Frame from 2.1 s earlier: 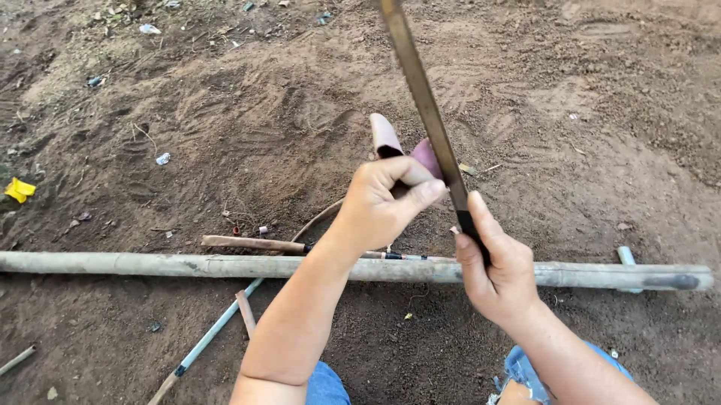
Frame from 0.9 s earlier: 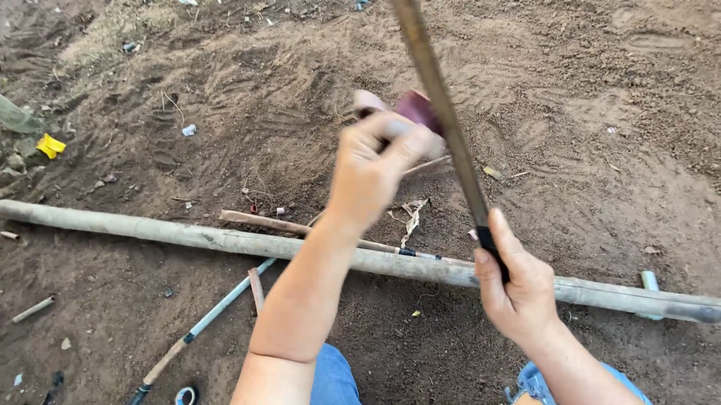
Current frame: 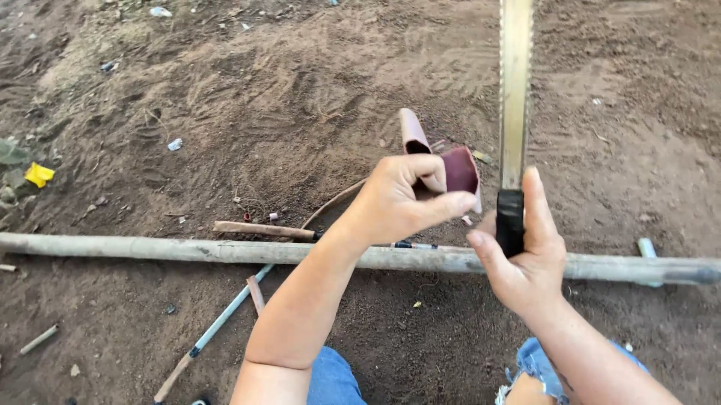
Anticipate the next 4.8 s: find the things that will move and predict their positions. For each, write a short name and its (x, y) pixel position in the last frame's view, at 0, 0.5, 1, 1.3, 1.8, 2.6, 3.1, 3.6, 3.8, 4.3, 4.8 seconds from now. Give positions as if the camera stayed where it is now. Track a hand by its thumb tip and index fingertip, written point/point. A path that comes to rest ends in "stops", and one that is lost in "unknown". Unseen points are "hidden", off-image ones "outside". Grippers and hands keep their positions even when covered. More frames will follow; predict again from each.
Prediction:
saw blade with black taped handle: (514, 121) (524, 124) (458, 86) (478, 73) (475, 43) (484, 37) (452, 34) (442, 21) (422, 34) (396, 31) (445, 73)
curled purple piece of hose: (445, 163) (467, 173) (459, 30) (499, 12) outside outside outside outside outside outside outside
left hand: (462, 203)/(439, 207) (459, 214)/(470, 195) (484, 189)/(485, 160) (469, 164)/(470, 131) (469, 184)/(485, 166) (504, 220)/(508, 211) (443, 177)/(446, 140) (442, 164)/(454, 151) (416, 154)/(422, 126) (395, 129)/(407, 121) (454, 184)/(439, 155)
right hand: (474, 234)/(537, 172) (492, 210)/(541, 151) (464, 65)/(447, 65) (485, 47)/(471, 36) (487, 4)/outside outside outside outside outside (396, 3)/outside (445, 46)/outside

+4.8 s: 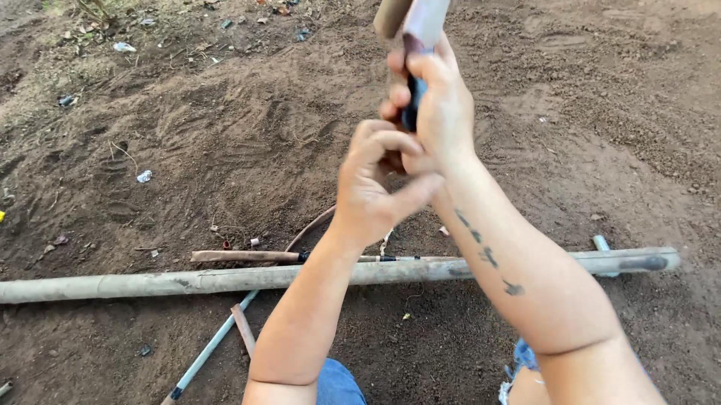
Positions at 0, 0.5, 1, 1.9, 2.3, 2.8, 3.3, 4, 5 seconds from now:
saw blade with black taped handle: (417, 88) (453, 149) (453, 161) (531, 146) (532, 144) (520, 140) (506, 144) (489, 77) (466, 112)
curled purple piece of hose: (415, 18) (454, 93) (458, 107) (561, 91) (570, 93) (540, 90) (520, 92) (469, 105) (417, 156)
left hand: (435, 185)/(420, 159) (459, 225)/(461, 203) (477, 245)/(467, 200) (540, 276)/(543, 254) (526, 269)/(541, 238) (483, 221)/(494, 200) (517, 266)/(508, 224) (435, 181)/(413, 143) (400, 170)/(387, 142)
right hand: (416, 63)/(419, 19) (451, 131)/(457, 111) (452, 139)/(458, 127) (540, 121)/(537, 101) (541, 123)/(552, 116) (525, 126)/(532, 117) (511, 129)/(511, 121) (450, 155)/(493, 89) (445, 195)/(483, 135)

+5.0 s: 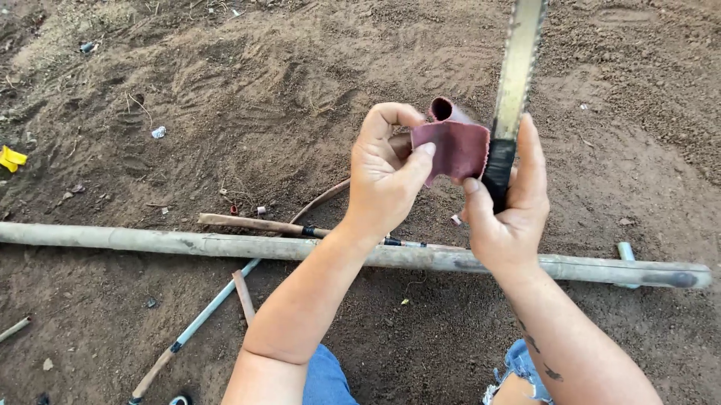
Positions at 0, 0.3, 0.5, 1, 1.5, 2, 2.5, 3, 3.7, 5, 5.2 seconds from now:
saw blade with black taped handle: (513, 96) (526, 95) (531, 93) (466, 85) (437, 83) (416, 88) (409, 88) (416, 91) (407, 92) (383, 102) (354, 88)
curled purple piece of hose: (449, 142) (459, 145) (462, 147) (444, 146) (421, 122) (414, 116) (415, 134) (418, 130) (417, 131) (392, 123) (384, 123)
left hand: (429, 156)/(417, 124) (437, 161)/(433, 128) (441, 162)/(443, 143) (435, 140)/(444, 130) (411, 135)/(425, 120) (404, 134)/(415, 116) (409, 126)/(419, 93) (409, 126)/(417, 96) (394, 117)/(407, 105) (350, 122)/(381, 86) (360, 112)/(369, 79)
right hand: (476, 188)/(530, 124) (487, 189)/(543, 117) (501, 180)/(544, 106) (451, 196)/(489, 131) (447, 198)/(471, 142) (446, 198)/(456, 149) (443, 198)/(450, 151) (445, 197)/(453, 149) (448, 206)/(448, 156) (439, 212)/(437, 168) (434, 218)/(431, 175)

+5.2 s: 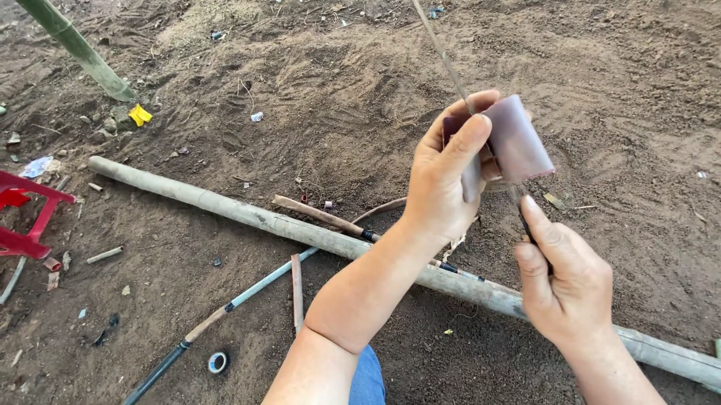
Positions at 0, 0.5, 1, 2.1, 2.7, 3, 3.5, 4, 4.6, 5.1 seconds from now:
saw blade with black taped handle: (467, 104) (417, 79) (443, 122) (467, 146) (479, 132) (509, 130) (511, 127) (537, 122) (518, 118) (508, 127)
curled purple piece of hose: (498, 141) (468, 124) (456, 125) (483, 117) (486, 118) (531, 149) (534, 157) (558, 165) (530, 148) (524, 155)
left hand: (478, 126)/(492, 97) (414, 100)/(459, 73) (417, 103)/(451, 76) (436, 104)/(464, 102) (439, 94)/(471, 78) (489, 118)/(522, 100) (497, 121)/(509, 83) (522, 143)/(529, 102) (500, 121)/(501, 76) (504, 148)/(512, 119)
right hand: (519, 244)/(526, 202) (488, 240)/(485, 196) (494, 240)/(489, 200) (510, 251)/(508, 204) (527, 254)/(522, 209) (543, 246)/(541, 202) (537, 242)/(537, 199) (550, 233)/(545, 193) (541, 245)/(535, 207) (533, 248)/(538, 198)

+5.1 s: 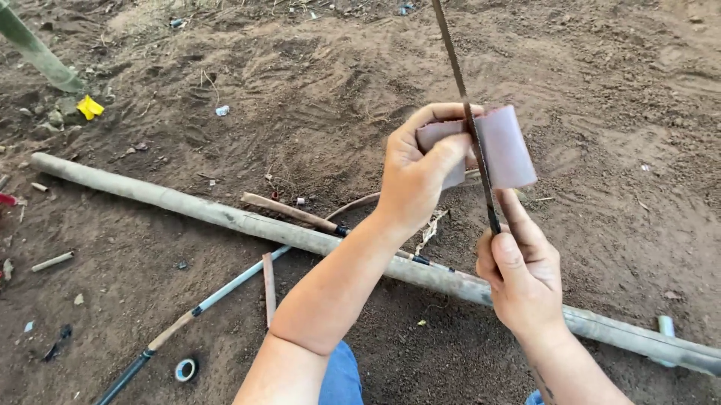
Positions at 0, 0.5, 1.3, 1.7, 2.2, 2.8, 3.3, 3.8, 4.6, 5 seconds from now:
saw blade with black taped handle: (470, 121) (473, 119) (465, 119) (485, 120) (495, 129) (504, 128) (508, 131) (514, 132) (480, 128) (495, 134)
curled purple piece of hose: (484, 149) (478, 133) (473, 127) (500, 165) (500, 166) (522, 175) (514, 176) (536, 172) (504, 167) (515, 172)
left hand: (465, 143)/(471, 113) (460, 128)/(469, 110) (444, 129)/(464, 121) (467, 148)/(453, 176) (475, 149)/(481, 166) (480, 151)/(493, 150) (479, 152)/(460, 182) (489, 164)/(464, 197) (476, 160)/(460, 194) (499, 168)/(472, 202)
right hand: (497, 240)/(501, 191) (502, 240)/(494, 194) (490, 248)/(477, 204) (500, 250)/(477, 208) (515, 243)/(487, 201) (519, 244)/(492, 215) (525, 244)/(496, 224) (529, 234)/(505, 239) (505, 225)/(478, 199) (518, 222)/(488, 195)

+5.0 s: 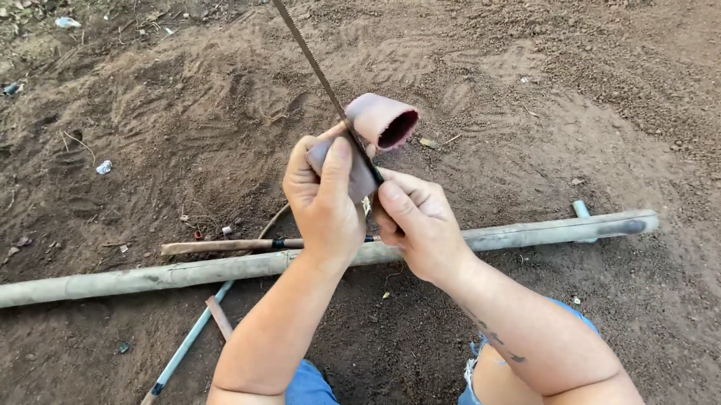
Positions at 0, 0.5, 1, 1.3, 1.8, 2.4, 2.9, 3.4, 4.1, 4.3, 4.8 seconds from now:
saw blade with black taped handle: (338, 107) (322, 108) (310, 108) (332, 108) (358, 107) (326, 110) (310, 107) (339, 141) (381, 165) (394, 93) (377, 97)
curled purple piece of hose: (360, 139) (353, 151) (346, 151) (360, 142) (385, 143) (351, 140) (339, 142) (359, 157) (356, 134) (358, 126) (349, 126)
left hand: (344, 141)/(336, 182) (327, 143)/(314, 187) (308, 138)/(304, 173) (340, 147)/(332, 174) (370, 149)/(359, 172) (319, 138)/(306, 153) (306, 125)/(296, 149) (323, 138)/(316, 166) (328, 134)/(314, 152) (343, 141)/(330, 148) (326, 130)/(320, 130)
right hand: (389, 184)/(358, 166) (385, 194)/(357, 180) (385, 205)/(355, 185) (387, 196)/(354, 176) (405, 184)/(368, 176) (391, 194)/(360, 190) (383, 203)/(353, 192) (391, 205)/(367, 210) (400, 188)/(372, 152) (427, 169)/(399, 122) (421, 175)/(382, 148)

